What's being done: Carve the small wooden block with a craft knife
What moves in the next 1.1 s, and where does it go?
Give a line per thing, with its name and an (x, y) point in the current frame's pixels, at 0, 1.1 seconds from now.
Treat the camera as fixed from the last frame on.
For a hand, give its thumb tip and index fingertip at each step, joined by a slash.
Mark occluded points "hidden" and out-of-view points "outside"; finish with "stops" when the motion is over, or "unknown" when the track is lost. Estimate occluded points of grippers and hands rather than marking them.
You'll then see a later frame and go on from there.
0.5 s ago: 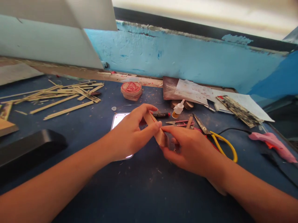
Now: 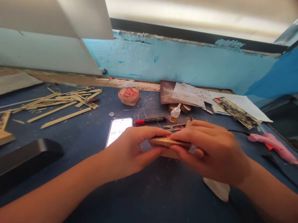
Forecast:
small wooden block: (169, 147) (162, 144)
left hand: (166, 151)/(174, 137) (176, 173)/(172, 124)
right hand: (176, 145)/(171, 144) (220, 135)/(190, 132)

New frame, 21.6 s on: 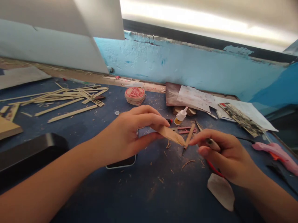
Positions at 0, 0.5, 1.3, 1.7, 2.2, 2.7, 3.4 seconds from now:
small wooden block: (169, 134) (163, 133) (166, 137) stops
wooden-handled craft knife: (212, 144) (213, 140) (194, 137) (200, 138) (198, 140) (199, 143) (193, 146)
left hand: (160, 133)/(169, 128) (157, 137)/(176, 135) stops
right hand: (195, 149)/(191, 147) (205, 144)/(209, 141) (193, 141)/(195, 144) (191, 145)/(194, 148) (189, 148)/(192, 152) (190, 149)/(193, 152) (184, 152)/(184, 154)

